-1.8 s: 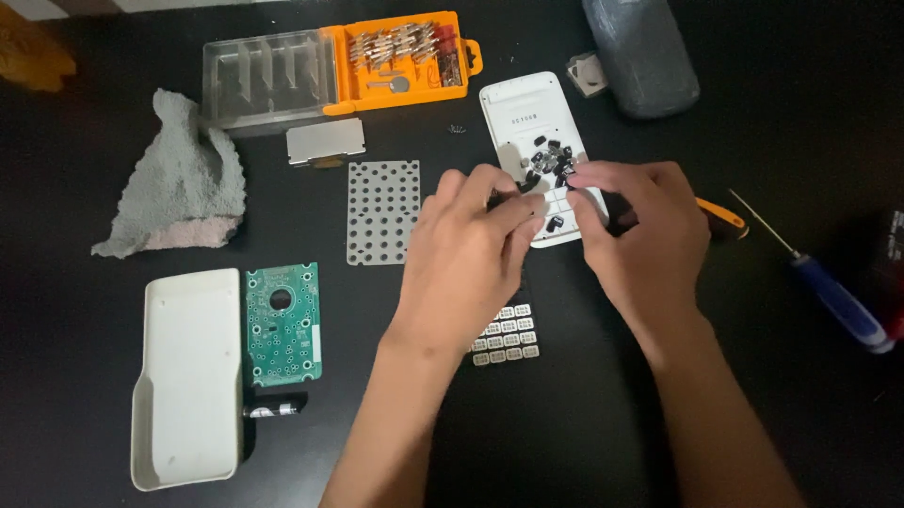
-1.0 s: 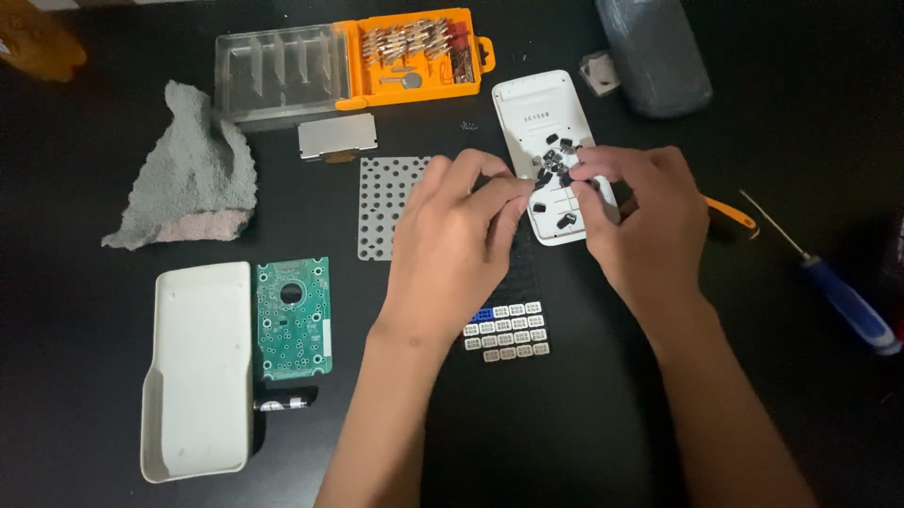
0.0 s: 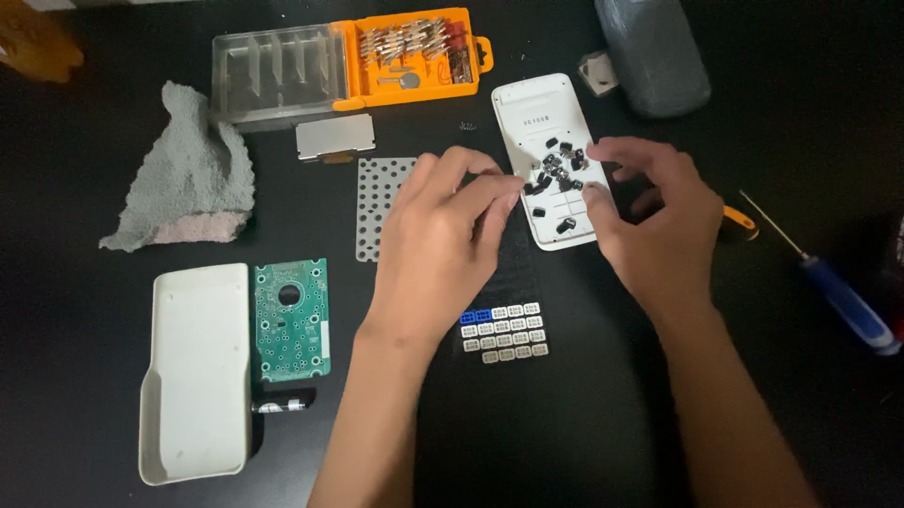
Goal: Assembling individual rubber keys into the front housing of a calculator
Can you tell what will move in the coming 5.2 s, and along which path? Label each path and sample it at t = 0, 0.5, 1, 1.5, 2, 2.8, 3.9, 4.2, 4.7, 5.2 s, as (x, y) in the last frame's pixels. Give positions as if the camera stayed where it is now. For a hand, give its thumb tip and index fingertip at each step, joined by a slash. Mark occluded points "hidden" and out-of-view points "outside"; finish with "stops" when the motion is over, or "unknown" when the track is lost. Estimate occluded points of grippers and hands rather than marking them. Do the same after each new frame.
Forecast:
right hand: (591, 196)/(598, 149) (591, 207)/(582, 165) (584, 200)/(583, 176) (592, 188)/(581, 170) (581, 209)/(580, 185) (575, 202)/(582, 181) (572, 201)/(571, 177) (567, 205)/(566, 181) (575, 194)/(576, 174) (561, 211)/(561, 185)

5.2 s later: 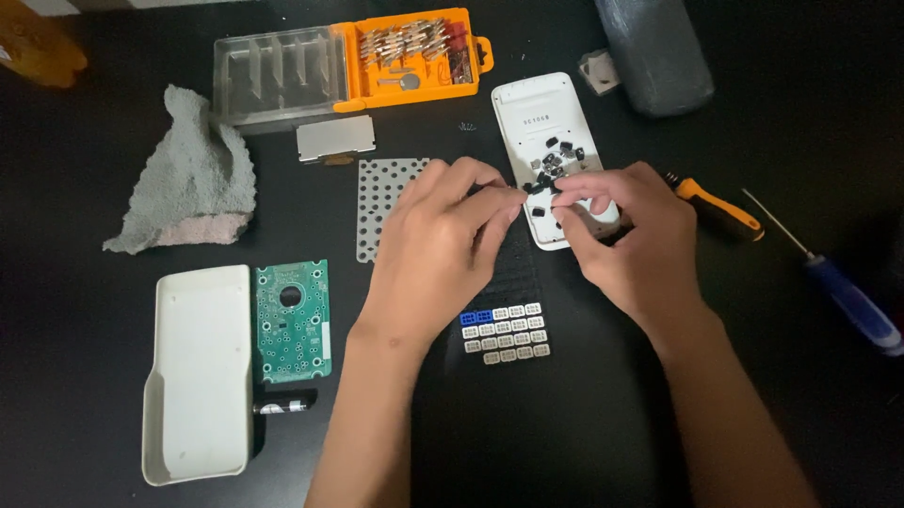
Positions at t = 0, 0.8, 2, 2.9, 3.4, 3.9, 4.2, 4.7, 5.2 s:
small black calculator key: hidden hidden hidden (560, 188) (563, 193) (568, 198) (571, 198) (537, 177) (499, 153)
left hand: (511, 208)/(518, 198) (532, 219)/(536, 200) (539, 222)/(545, 217) (549, 198)/(560, 175) (558, 200)/(563, 182) (554, 207)/(557, 190) (560, 209)/(556, 193) (551, 206)/(543, 191) (497, 169)/(498, 158)
right hand: (561, 210)/(561, 184) (657, 163)/(656, 134) (558, 183)/(565, 168) (573, 190)/(565, 202) (580, 194)/(571, 209) (582, 209)/(559, 206) (583, 207)/(570, 197) (582, 204)/(575, 185) (567, 201)/(558, 185)

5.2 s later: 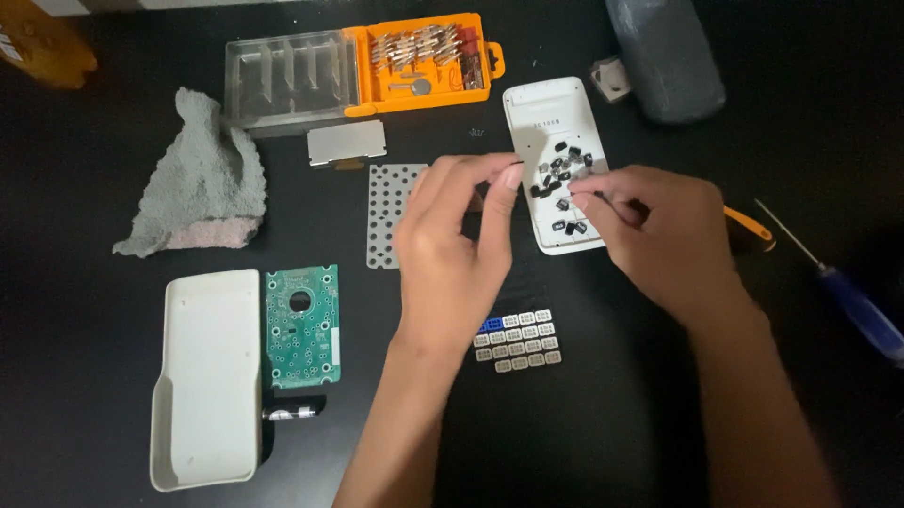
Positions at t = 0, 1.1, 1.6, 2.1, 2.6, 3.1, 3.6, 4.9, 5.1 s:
small black calculator key: (518, 161) (538, 179) (558, 192) (511, 162) (481, 157) (487, 162) (491, 162) stops
small black calculator key: hidden hidden hidden (572, 183) (553, 244) (545, 254) (533, 281) (511, 248) (514, 248)
left hand: (516, 177)/(517, 166) (536, 197)/(535, 184) (551, 209)/(556, 184) (500, 181)/(508, 156) (478, 169)/(480, 152) (480, 170)/(488, 161) (483, 172)/(491, 161) (490, 187)/(489, 168) (486, 175)/(485, 161)
right hand: (581, 208)/(572, 192) (576, 188)/(560, 170) (572, 193)/(553, 203) (580, 188)/(579, 186) (565, 248)/(553, 235) (553, 264)/(541, 254) (544, 292)/(531, 287) (525, 263)/(500, 247) (528, 258)/(513, 246)

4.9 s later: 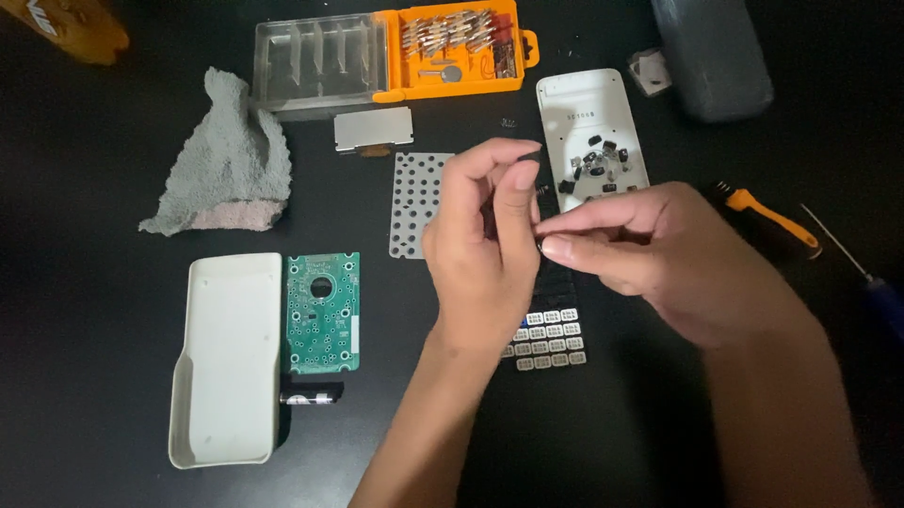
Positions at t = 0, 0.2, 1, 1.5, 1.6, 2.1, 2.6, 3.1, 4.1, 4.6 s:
small black calculator key: (531, 157) (532, 151) (498, 136) (500, 136) (501, 137) (498, 137) (502, 137) (501, 136) (502, 136) (508, 137)
small black calculator key: (540, 240) (542, 240) (547, 287) (552, 272) (552, 276) (551, 274) (550, 272) hidden hidden hidden
left hand: (525, 173)/(524, 154) (521, 160)/(521, 146) (492, 154)/(492, 135) (494, 154)/(494, 135) (494, 155)/(494, 135) (494, 154)/(490, 136) (494, 156)/(494, 136) (496, 155)/(496, 134) (497, 152)/(497, 135) (502, 153)/(502, 137)
right hand: (554, 257)/(528, 238) (557, 250)/(541, 239) (560, 299)/(552, 289) (563, 279)/(566, 283) (561, 285)/(567, 285) (561, 272)/(579, 268) (554, 285)/(567, 290) (551, 296)/(562, 280) (577, 192)/(576, 171) (600, 182)/(582, 175)

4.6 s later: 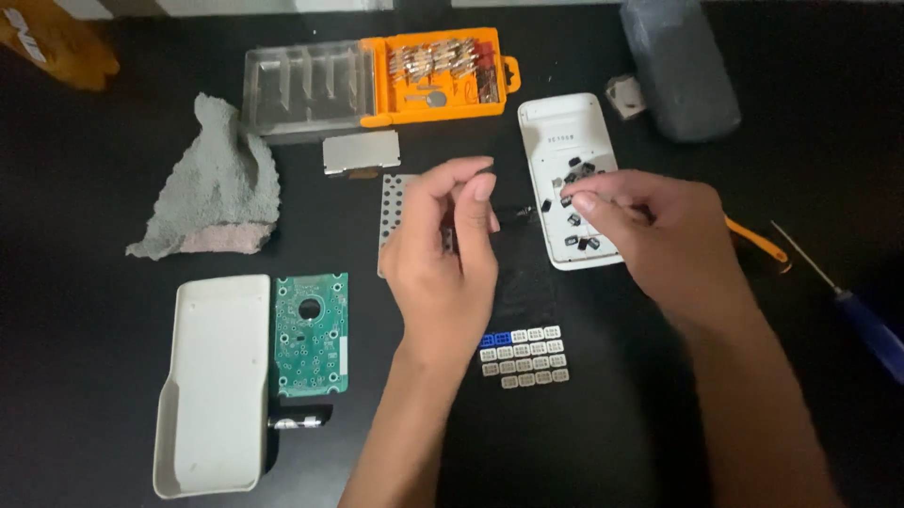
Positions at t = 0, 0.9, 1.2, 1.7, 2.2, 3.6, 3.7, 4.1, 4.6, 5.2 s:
small black calculator key: (487, 169) (498, 171) (498, 170) (499, 170) (502, 171) (503, 171) (504, 170) (498, 177) (486, 184) (425, 163)
small black calculator key: (545, 206) (545, 206) (545, 206) (544, 208) (555, 212) (553, 209) (553, 208) (521, 227) (508, 257) (502, 312)
left hand: (482, 184)/(482, 169) (493, 187)/(493, 168) (494, 188)/(491, 167) (495, 189)/(492, 168) (495, 189)/(495, 168) (497, 187)/(497, 168) (498, 189)/(495, 168) (493, 193)/(493, 169) (480, 198)/(499, 183) (418, 178)/(433, 163)
right hand: (579, 207)/(562, 199) (583, 206)/(578, 186) (574, 207)/(573, 192) (542, 218)/(550, 203) (561, 208)/(568, 203) (552, 216)/(558, 211) (558, 215)/(561, 209) (534, 236)/(511, 231) (510, 276)/(490, 259) (510, 303)/(511, 315)

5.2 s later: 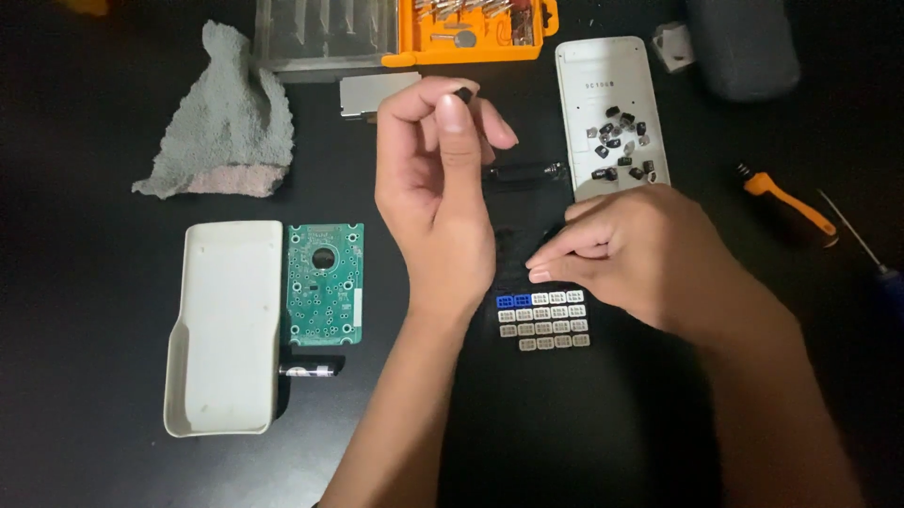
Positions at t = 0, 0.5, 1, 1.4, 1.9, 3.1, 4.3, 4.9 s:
small black calculator key: hidden hidden hidden hidden (578, 218) (560, 219) (508, 265) hidden
right hand: (534, 265)/(533, 278) (538, 261)/(537, 278) (533, 263)/(534, 274) (528, 258)/(533, 273) (540, 281)/(539, 230) (565, 243)/(543, 203) (513, 265)/(503, 246) (518, 258)/(510, 245)

